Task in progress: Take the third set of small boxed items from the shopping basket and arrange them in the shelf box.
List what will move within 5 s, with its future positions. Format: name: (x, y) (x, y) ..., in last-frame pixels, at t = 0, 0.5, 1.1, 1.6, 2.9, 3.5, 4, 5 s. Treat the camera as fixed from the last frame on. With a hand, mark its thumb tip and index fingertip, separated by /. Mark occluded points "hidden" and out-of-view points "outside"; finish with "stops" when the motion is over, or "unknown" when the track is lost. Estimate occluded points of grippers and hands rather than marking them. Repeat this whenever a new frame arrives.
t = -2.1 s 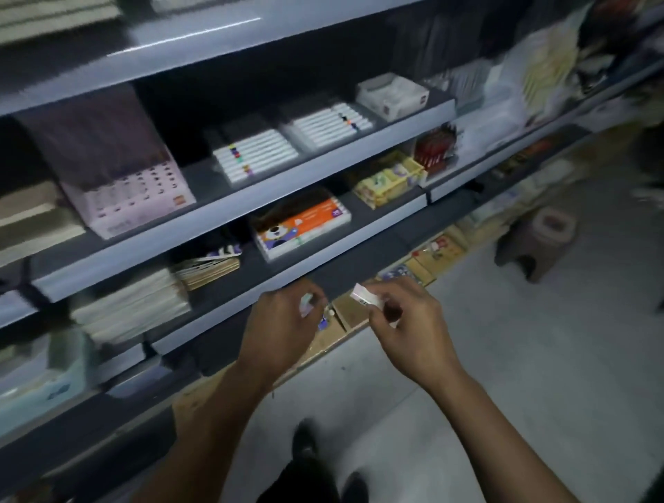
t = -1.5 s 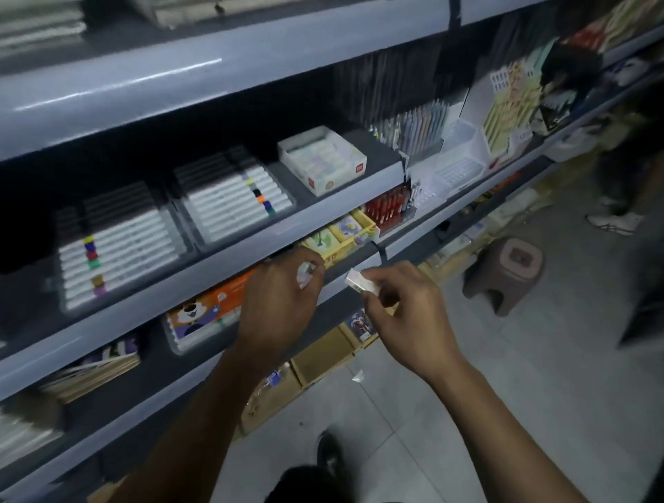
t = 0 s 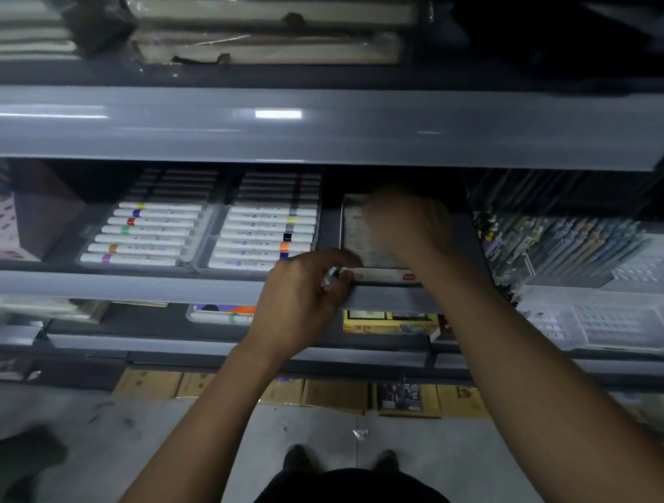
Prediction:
small white boxed eraser: (379, 221) (360, 212) (360, 212) (360, 212) hidden hidden hidden hidden
small white boxed eraser: hidden hidden (342, 236) (400, 211) hidden hidden hidden hidden
small green-white boxed eraser: hidden hidden hidden hidden (330, 237) (344, 220) (372, 232) (362, 214)
small white boxed eraser: (331, 275) (328, 267) (324, 256) (329, 258) (321, 257) (312, 228) hidden hidden
left hand: (344, 270)/(357, 260) (335, 239)/(339, 252) (321, 212)/(337, 225) (354, 256)/(362, 256) (328, 238)/(336, 218) (321, 231)/(338, 209) (348, 260)/(358, 264) (315, 234)/(339, 227)
right hand: (374, 204)/(372, 216) (375, 206)/(371, 213) (340, 250)/(343, 232) (408, 213)/(404, 199) (370, 220)/(367, 222) (349, 233)/(353, 220) (368, 232)/(366, 227) (372, 215)/(369, 203)

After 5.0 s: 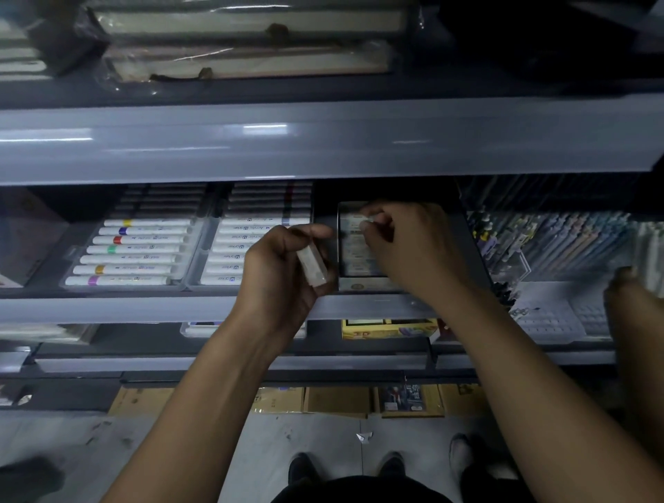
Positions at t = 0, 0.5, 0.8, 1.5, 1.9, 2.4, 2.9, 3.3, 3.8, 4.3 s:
small pink-white boxed eraser: (312, 262) (333, 236) (355, 238) (393, 225) (390, 223) hidden hidden hidden hidden hidden
small white boxed eraser: hidden (318, 265) (305, 245) hidden hidden (338, 256) (350, 246) (356, 259) hidden hidden
left hand: (309, 246)/(333, 238) (327, 248)/(338, 224) (318, 247)/(333, 222) (347, 275)/(357, 276) (327, 258)/(355, 260) (331, 230)/(349, 233) (325, 244)/(336, 243) (338, 282)/(347, 286) (333, 290)/(343, 275) (194, 372)/(197, 361)
right hand: (366, 222)/(362, 210) (344, 250)/(341, 233) (358, 252)/(354, 237) (395, 228)/(391, 233) (400, 221)/(401, 240) (367, 233)/(365, 232) (363, 247)/(371, 232) (356, 249)/(361, 251) (357, 228)/(365, 223) (228, 319)/(237, 305)

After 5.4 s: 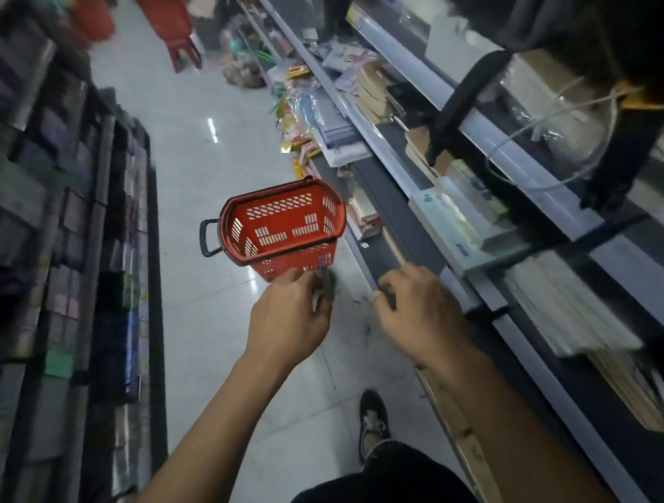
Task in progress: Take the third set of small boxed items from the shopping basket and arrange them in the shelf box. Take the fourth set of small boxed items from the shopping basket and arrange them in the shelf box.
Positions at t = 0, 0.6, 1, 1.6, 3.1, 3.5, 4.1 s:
left hand: (326, 292)/(323, 286) (255, 193)/(254, 196) (232, 177)/(230, 182) (264, 238)/(268, 241) (272, 257)/(278, 257) (270, 265)/(272, 266) (272, 265)/(273, 264)
right hand: (378, 289)/(382, 284) (290, 189)/(295, 192) (268, 184)/(273, 188) (292, 246)/(290, 249) (277, 257)/(277, 258) (289, 271)/(288, 266) (286, 270)/(291, 270)

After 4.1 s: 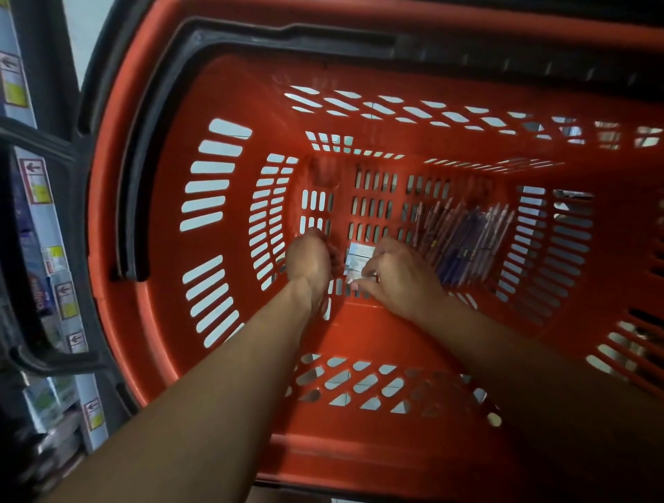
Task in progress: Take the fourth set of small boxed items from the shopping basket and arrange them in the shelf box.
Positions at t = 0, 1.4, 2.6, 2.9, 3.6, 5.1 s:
handful of small boxed erasers: (359, 262) (350, 242) (332, 244) (344, 240) (335, 235) hidden
left hand: (325, 241)/(330, 244) (338, 200)/(352, 216) (334, 216)/(344, 222) (338, 184)/(375, 215) (350, 208)/(352, 224) unknown
right hand: (355, 282)/(368, 275) (370, 246)/(375, 244) (368, 244)/(373, 241) (353, 240)/(358, 230) (394, 264)/(390, 253) unknown

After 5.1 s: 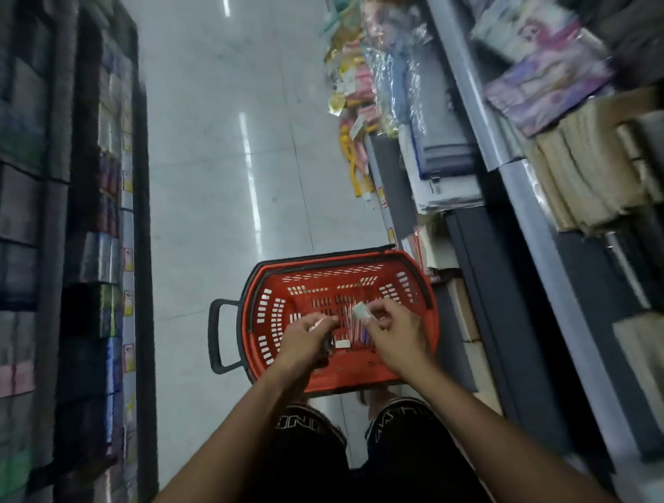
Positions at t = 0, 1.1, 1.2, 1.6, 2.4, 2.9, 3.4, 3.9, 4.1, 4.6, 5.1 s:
handful of small boxed erasers: (320, 330) outside outside hidden hidden hidden hidden hidden hidden hidden hidden
small green-white boxed eraser: (362, 312) outside outside hidden hidden hidden hidden hidden hidden hidden hidden
left hand: (337, 318)/(340, 331) outside outside unknown
right hand: (364, 316)/(365, 313) outside unknown

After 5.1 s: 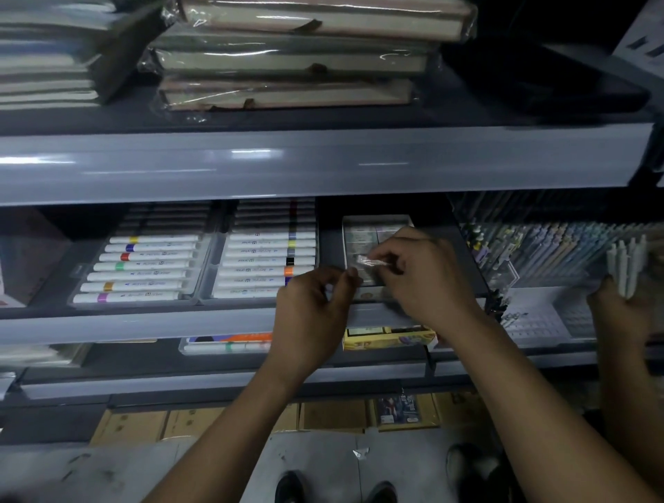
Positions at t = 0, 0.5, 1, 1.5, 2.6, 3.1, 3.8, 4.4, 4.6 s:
small blue-white boxed eraser: hidden hidden hidden (336, 284) (402, 256) (404, 260) hidden hidden hidden
left hand: (349, 267)/(352, 293) (350, 270)/(351, 299) (338, 256)/(353, 300) (307, 239)/(359, 275) (353, 269)/(360, 283) (362, 285)/(368, 287) (335, 283)/(353, 274) (343, 257)/(353, 263) (339, 257)/(354, 259)
right hand: (379, 267)/(368, 256) (374, 269)/(364, 267) (368, 257)/(365, 257) (339, 304)/(348, 271) (408, 270)/(408, 249) (400, 265)/(393, 252) (382, 257)/(386, 256) (356, 291)/(357, 269) (375, 279)/(374, 262)

